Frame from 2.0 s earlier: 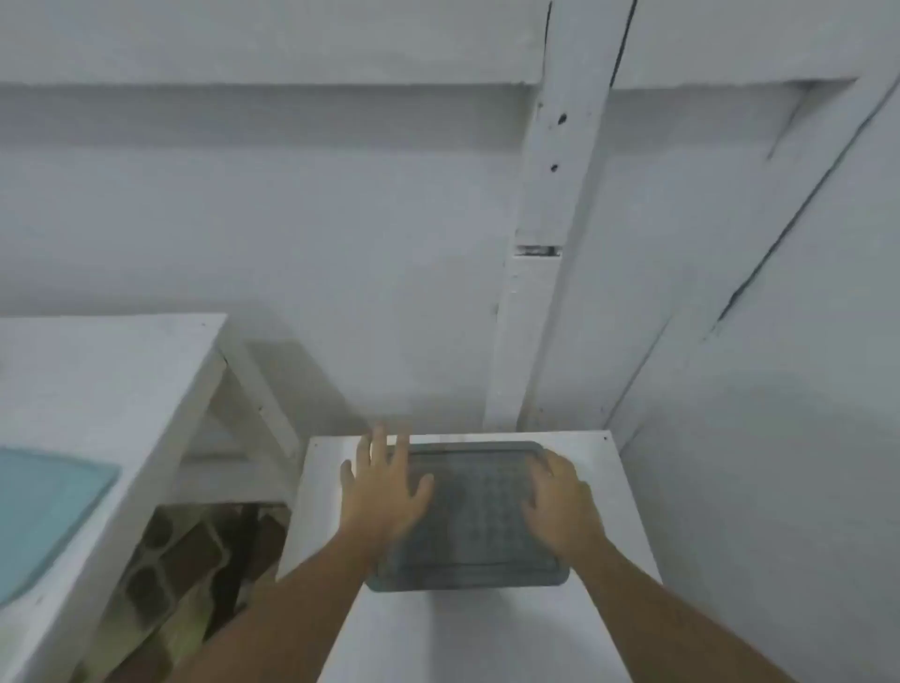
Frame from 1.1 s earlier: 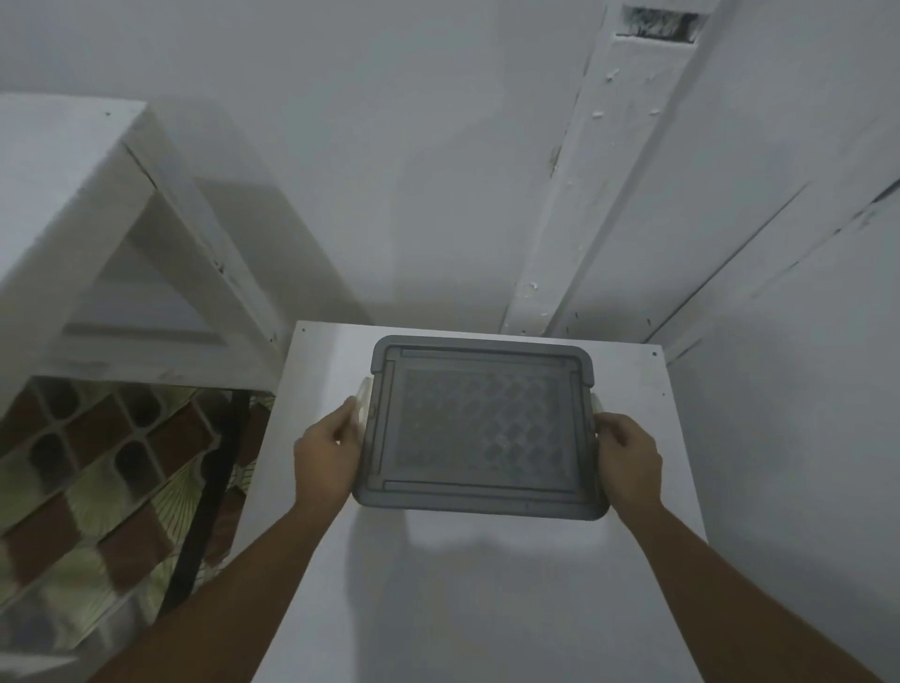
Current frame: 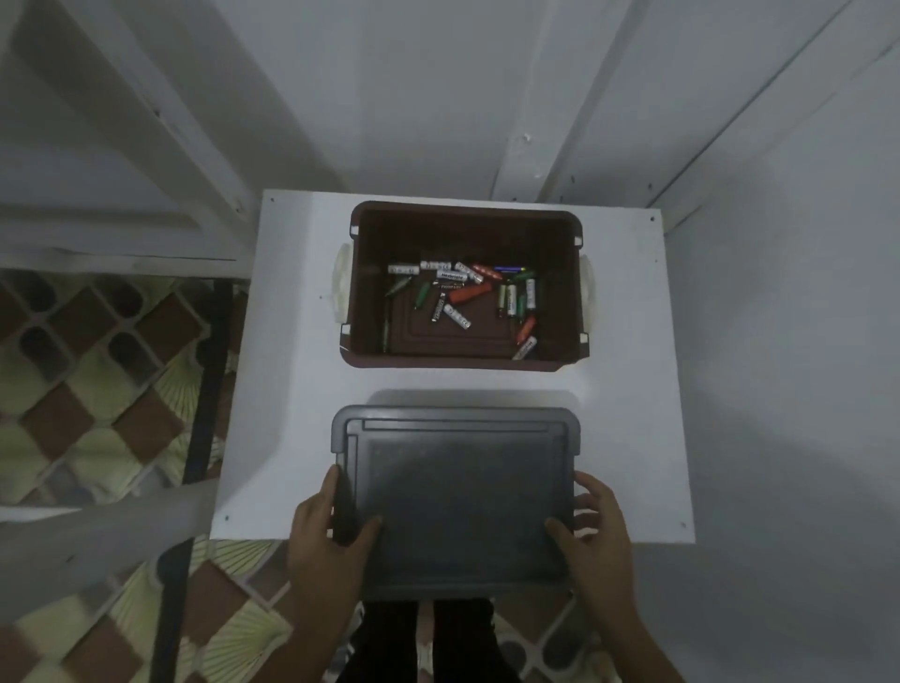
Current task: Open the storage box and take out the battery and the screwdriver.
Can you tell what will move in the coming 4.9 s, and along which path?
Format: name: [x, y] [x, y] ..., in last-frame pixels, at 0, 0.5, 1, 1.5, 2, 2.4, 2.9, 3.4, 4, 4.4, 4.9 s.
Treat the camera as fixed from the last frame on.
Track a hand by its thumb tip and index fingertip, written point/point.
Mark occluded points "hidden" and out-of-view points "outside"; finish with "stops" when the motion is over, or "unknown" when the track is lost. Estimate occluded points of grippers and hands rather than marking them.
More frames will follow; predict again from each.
gray plastic box lid: [456, 501] [455, 457] [458, 457] stops
handful of mostly silver batteries: [447, 301] [447, 301] [447, 301] [447, 301] [449, 303] [444, 303] [449, 306] [446, 310] [437, 300] [432, 295] [419, 286]
handful of red, green and silver batteries: [520, 307] [520, 307] [520, 307] [520, 307] [518, 303] [504, 316] [488, 319] [491, 318] [492, 306] stops
left hand: [381, 528]/[335, 472] [390, 459]/[351, 417] [403, 451]/[369, 410] [443, 322]/[446, 299] [443, 318]/[447, 288] [442, 316]/[441, 302] [457, 327]/[451, 301] [453, 321]/[459, 316] [443, 315]/[440, 294] [438, 299]/[444, 278] [427, 289]/[435, 270]
right hand: [546, 513]/[570, 475] [535, 469]/[553, 426] [539, 451]/[546, 419] [525, 327]/[521, 329] [515, 337]/[518, 330] [499, 325]/[505, 307] [490, 330]/[470, 316] [487, 332]/[489, 330] [499, 301]/[502, 290] [471, 318]/[484, 306] [491, 310]/[493, 294]

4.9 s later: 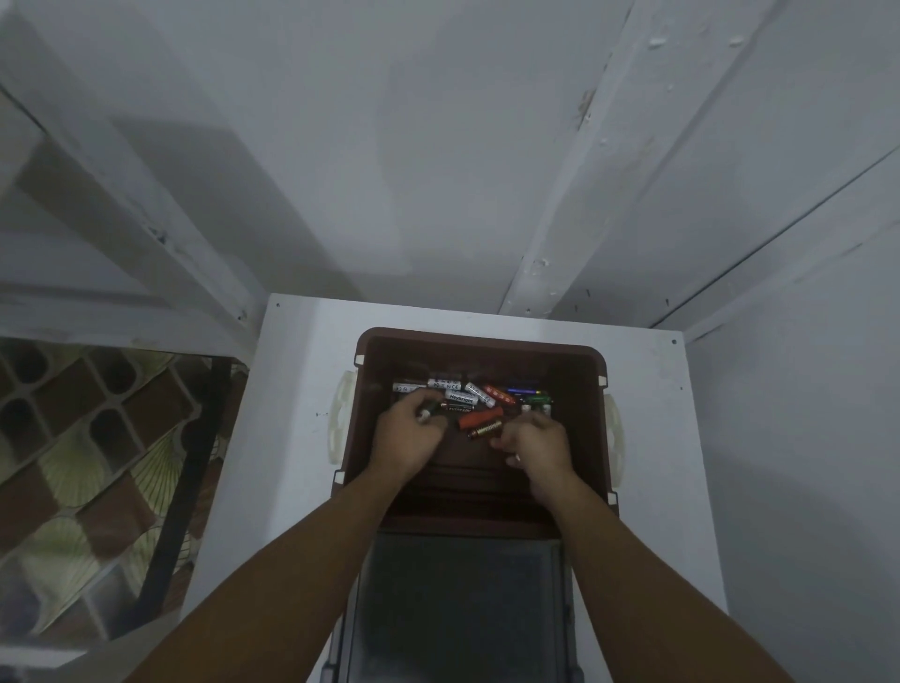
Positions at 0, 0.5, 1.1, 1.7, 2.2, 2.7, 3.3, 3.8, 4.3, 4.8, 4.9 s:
handful of mostly silver batteries: [426, 414] [432, 410] [431, 411] [444, 406] [457, 417] [453, 415] [456, 424] [456, 423] [445, 412] stops
handful of red, green and silver batteries: [503, 435] [499, 427] [500, 429] [528, 414] [528, 415] [520, 428] [530, 408] [528, 409] [515, 410] [517, 421] [517, 426]
left hand: [435, 419]/[444, 396] [432, 417]/[439, 390] [440, 410]/[436, 411] [443, 407]/[454, 386] [457, 412]/[448, 412] [453, 413]/[464, 405] [463, 433]/[472, 407] [461, 434]/[461, 414] [451, 419]/[452, 399] [455, 421]/[453, 416] [454, 421]/[451, 417]
right hand: [504, 444]/[507, 430] [476, 433]/[499, 420] [472, 434]/[493, 425] [526, 420]/[525, 410] [509, 423]/[513, 432] [512, 413]/[513, 399] [524, 412]/[542, 395] [523, 404]/[539, 392] [512, 408]/[518, 382] [503, 428]/[506, 409] [498, 430]/[509, 418]

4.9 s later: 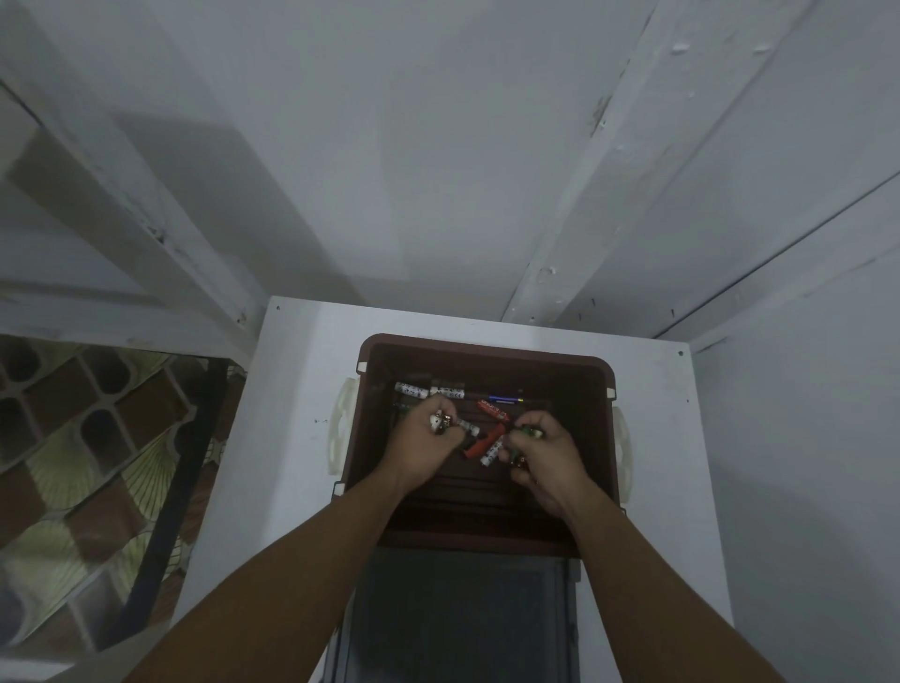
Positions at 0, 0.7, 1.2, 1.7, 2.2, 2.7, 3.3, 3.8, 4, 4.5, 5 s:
handful of red, green and silver batteries: [522, 438] [501, 446] [511, 413] [495, 410] [539, 406] hidden hidden outside outside hidden hidden
left hand: [457, 431]/[454, 427] [460, 430]/[464, 424] [458, 414]/[453, 420] [453, 420]/[451, 424] [450, 413]/[448, 419] unknown
right hand: [502, 442]/[514, 430] [466, 468]/[493, 443] [501, 422]/[499, 410] [488, 411]/[489, 412] [521, 400]/[511, 406] unknown

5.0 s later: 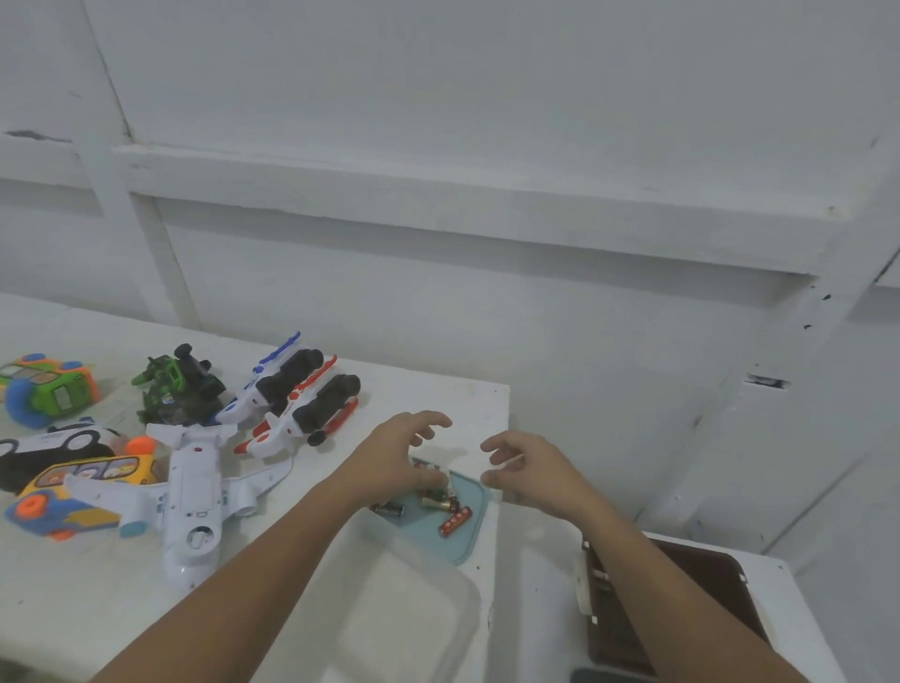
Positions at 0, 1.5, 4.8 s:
small bunch of batteries with a blue piece: hidden [671, 587] [698, 608]
left hand: [450, 475]/[452, 424] [638, 590]/[622, 570] [616, 580]/[619, 576]
right hand: [479, 475]/[479, 451] [688, 609]/[680, 596] [683, 587]/[694, 609]

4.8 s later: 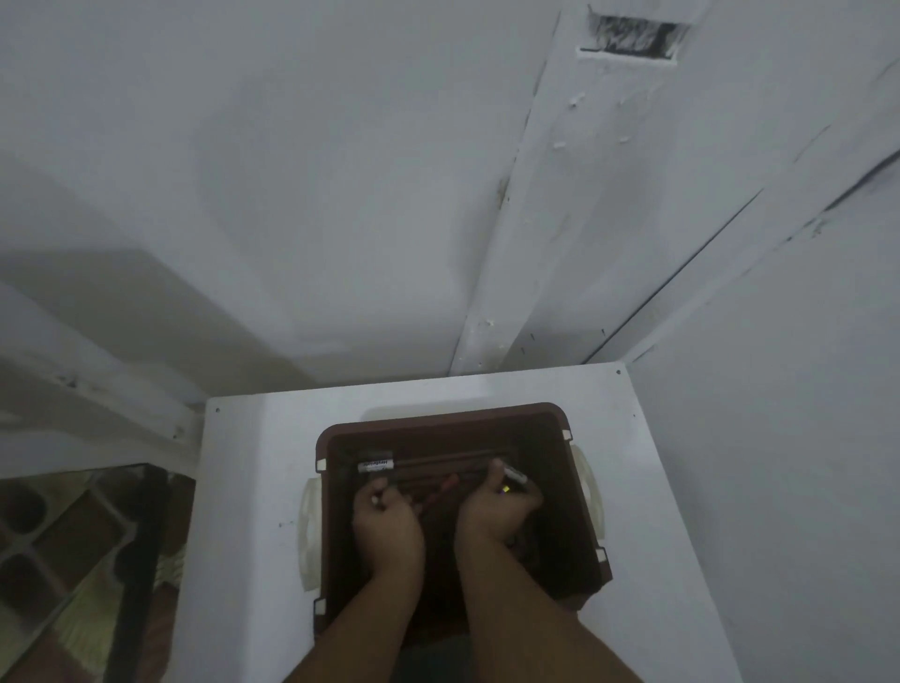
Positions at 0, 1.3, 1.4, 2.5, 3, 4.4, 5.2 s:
small bunch of green and white batteries: [380, 497] [396, 495] [396, 497] [387, 466] [400, 466] [379, 559] [409, 524]
small bunch of batteries with a blue piece: [512, 479] [483, 492] [487, 493] [501, 496] [490, 476] [497, 490] [500, 487]
left hand: [391, 487]/[397, 478] [427, 481]/[406, 488] [427, 475]/[407, 488] [413, 458]/[376, 464] [421, 462]/[395, 468] [377, 537]/[368, 535] [426, 542]/[397, 527]
right hand: [493, 458]/[509, 474] [476, 482]/[476, 483] [478, 483]/[479, 485] [491, 484]/[487, 477] [464, 483]/[457, 466] [475, 494]/[477, 501] [477, 488]/[475, 493]

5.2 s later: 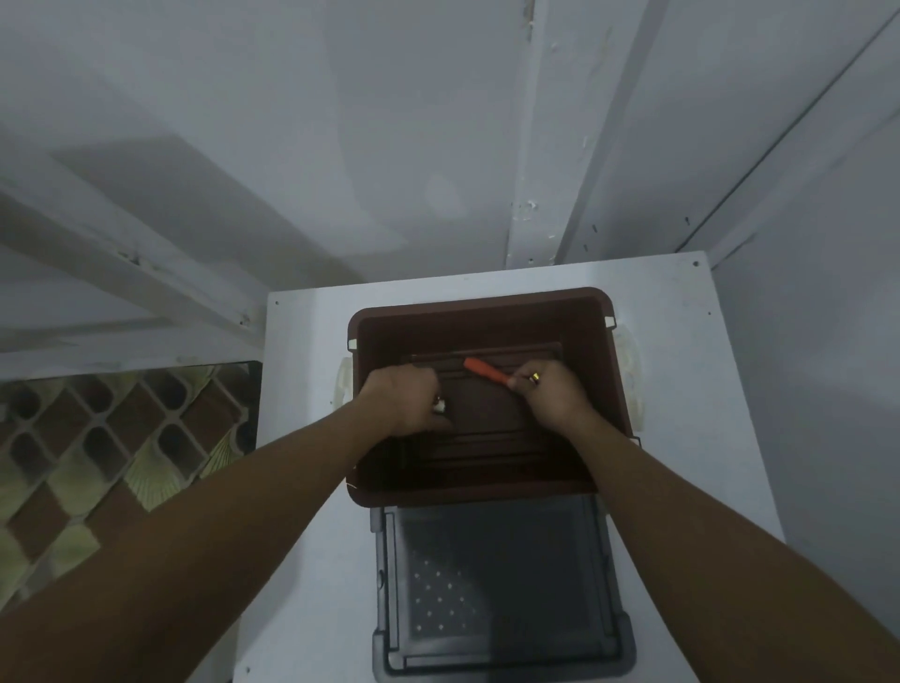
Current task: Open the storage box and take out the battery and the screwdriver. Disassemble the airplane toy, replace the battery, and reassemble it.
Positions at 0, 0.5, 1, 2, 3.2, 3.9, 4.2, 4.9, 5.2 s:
small bunch of green and white batteries: [437, 406] [415, 366] outside outside outside outside outside outside hidden
small bunch of batteries with a blue piece: [534, 379] [545, 377] [233, 207] outside outside outside outside outside hidden
red-handled screwdriver: [492, 373] [485, 327] [24, 61] outside outside outside outside stops
left hand: [452, 422]/[427, 408] [416, 340]/[421, 367] outside outside outside unknown
right hand: [510, 379]/[508, 384] [498, 346]/[492, 363] outside outside outside unknown

